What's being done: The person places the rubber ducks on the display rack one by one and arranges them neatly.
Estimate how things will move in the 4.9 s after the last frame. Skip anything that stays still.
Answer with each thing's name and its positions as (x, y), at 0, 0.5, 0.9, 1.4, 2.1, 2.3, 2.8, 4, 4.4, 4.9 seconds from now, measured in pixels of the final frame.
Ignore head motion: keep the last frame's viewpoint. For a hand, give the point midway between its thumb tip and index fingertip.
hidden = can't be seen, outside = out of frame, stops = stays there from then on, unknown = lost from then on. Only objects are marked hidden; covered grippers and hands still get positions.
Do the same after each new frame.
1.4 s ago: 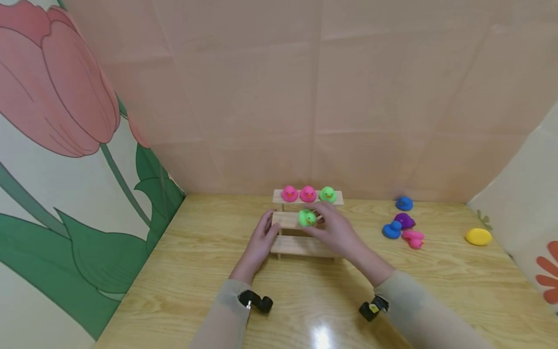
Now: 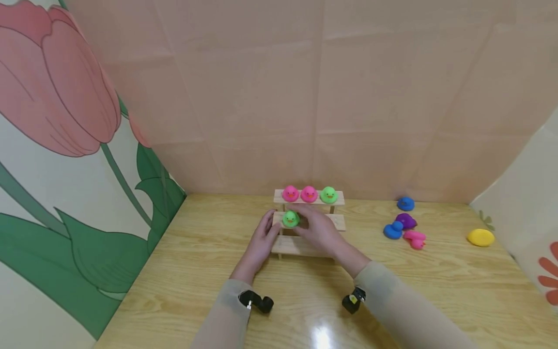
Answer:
right hand: (300, 218) (299, 218) (300, 217) (308, 219) (360, 222) (373, 222) (399, 224) (423, 237) stops

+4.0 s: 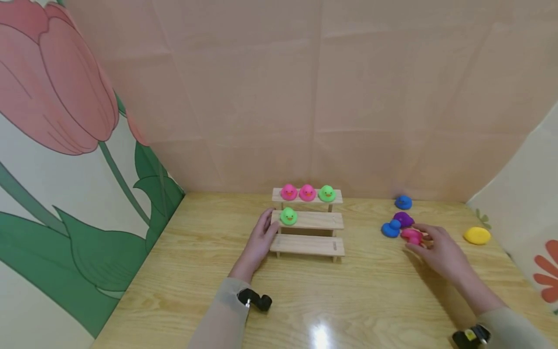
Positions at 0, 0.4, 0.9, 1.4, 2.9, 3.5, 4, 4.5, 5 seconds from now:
pink rubber duck: (412, 237) (413, 236) (412, 238) (410, 233) (353, 221) (332, 220) stops
right hand: (420, 236) (418, 236) (420, 238) (416, 233) (364, 224) (342, 221) (333, 214) (332, 216) (331, 220)

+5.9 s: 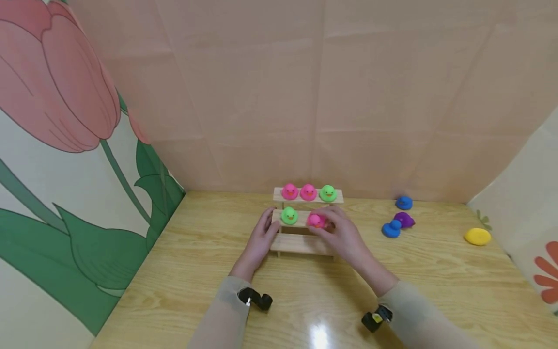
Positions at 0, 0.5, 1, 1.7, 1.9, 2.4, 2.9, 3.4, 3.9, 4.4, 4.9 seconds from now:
right hand: (322, 222) (316, 219) (316, 220) (316, 219) (317, 219) (331, 223) (352, 226) (378, 227) (397, 226) stops

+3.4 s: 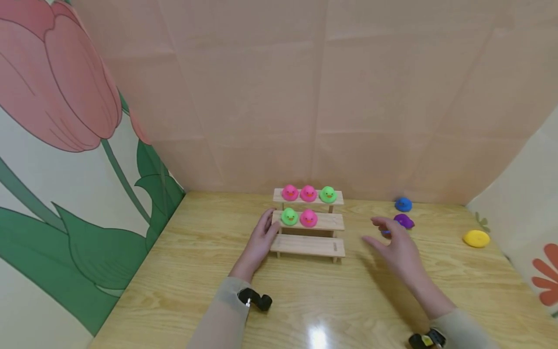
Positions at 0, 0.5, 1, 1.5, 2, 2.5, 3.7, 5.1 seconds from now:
blue rubber duck: (385, 231) (385, 231) (392, 230) (391, 232) (390, 235) (385, 238) (377, 239) (356, 230)
right hand: (378, 228) (397, 227) (400, 229) (398, 230) (398, 234) (396, 240) (387, 239) (365, 230)

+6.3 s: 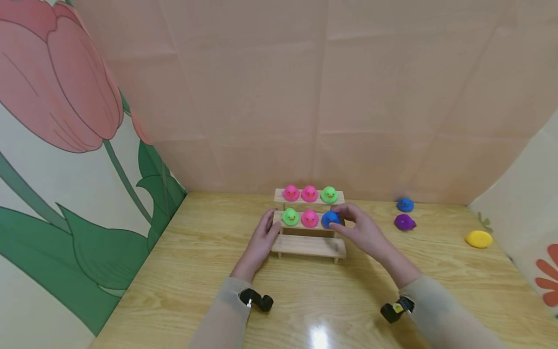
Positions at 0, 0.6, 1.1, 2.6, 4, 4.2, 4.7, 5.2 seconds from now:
right hand: (341, 218) (341, 219) (340, 221) (391, 224) (408, 221) stops

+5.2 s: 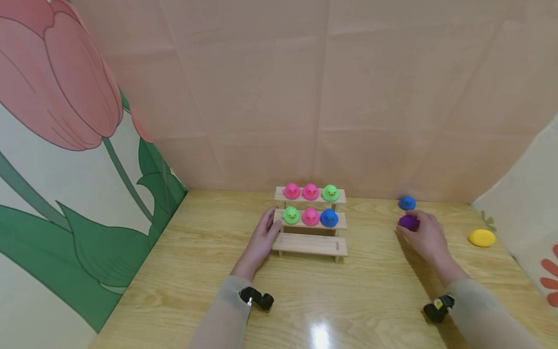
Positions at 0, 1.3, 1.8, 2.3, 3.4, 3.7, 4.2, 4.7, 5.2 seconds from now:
purple rubber duck: (409, 222) (408, 224) (396, 215) (386, 212) (367, 213) (357, 218) (336, 228) (314, 239) (300, 241)
right hand: (414, 219) (416, 222) (405, 217) (396, 215) (377, 218) (368, 224) (348, 234) (325, 245) (310, 246)

